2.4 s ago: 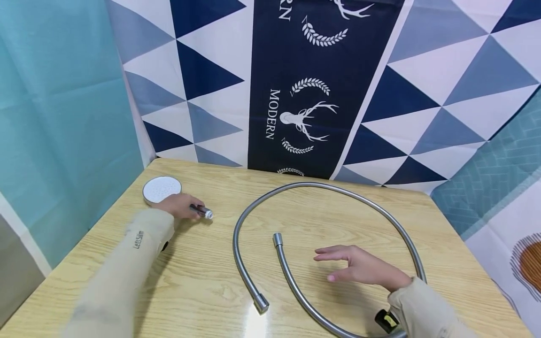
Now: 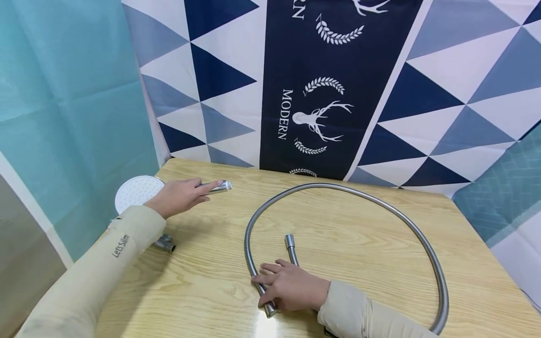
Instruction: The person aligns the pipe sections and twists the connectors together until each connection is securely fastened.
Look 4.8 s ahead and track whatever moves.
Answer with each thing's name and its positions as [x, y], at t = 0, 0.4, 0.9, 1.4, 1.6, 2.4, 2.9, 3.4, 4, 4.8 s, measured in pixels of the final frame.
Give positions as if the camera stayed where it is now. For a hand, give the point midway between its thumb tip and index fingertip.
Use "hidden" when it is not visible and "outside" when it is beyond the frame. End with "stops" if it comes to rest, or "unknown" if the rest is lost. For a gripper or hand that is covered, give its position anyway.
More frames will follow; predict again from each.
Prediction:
chrome shower head with round white face: [144, 197] [139, 198] [138, 197] [144, 196] [152, 198] [168, 200] [162, 201] [164, 200] [169, 198] [168, 198]
left hand: [224, 192] [221, 198] [225, 204] [235, 207] [245, 216] [257, 223] [255, 221] [258, 225] [260, 227] [261, 231]
right hand: [274, 307] [271, 314] [271, 257] [290, 218] [294, 218] [299, 232] [297, 239] [289, 235] [281, 236] [275, 239]

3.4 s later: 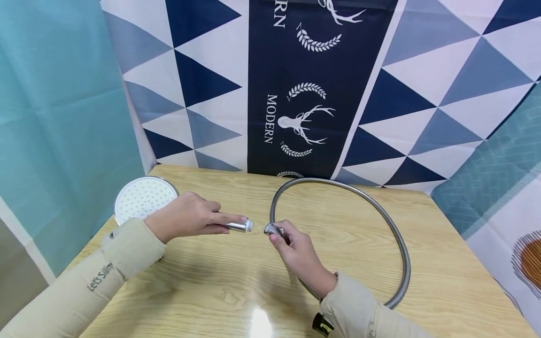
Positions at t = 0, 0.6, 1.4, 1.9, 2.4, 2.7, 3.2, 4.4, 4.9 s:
chrome shower head with round white face: [150, 206] [155, 203] [155, 204] [158, 199] stops
left hand: [244, 226] [247, 228] [248, 233] [249, 235] [248, 237] stops
right hand: [276, 235] [268, 237] [263, 240] [263, 241] [263, 246] [263, 245] [261, 248] [264, 242] [264, 247]

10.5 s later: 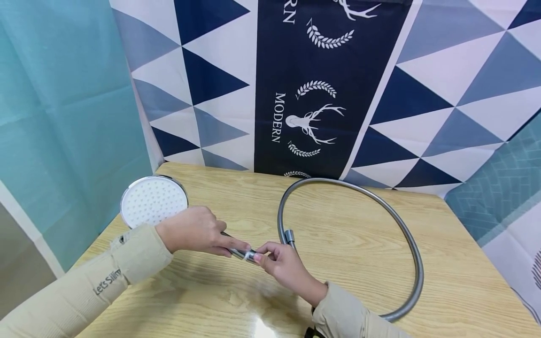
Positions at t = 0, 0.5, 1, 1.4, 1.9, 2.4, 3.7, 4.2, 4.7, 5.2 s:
chrome shower head with round white face: [157, 207] [159, 207] [156, 205] [156, 205] [156, 197] [157, 198] [154, 201] [156, 200] [158, 199] [159, 195]

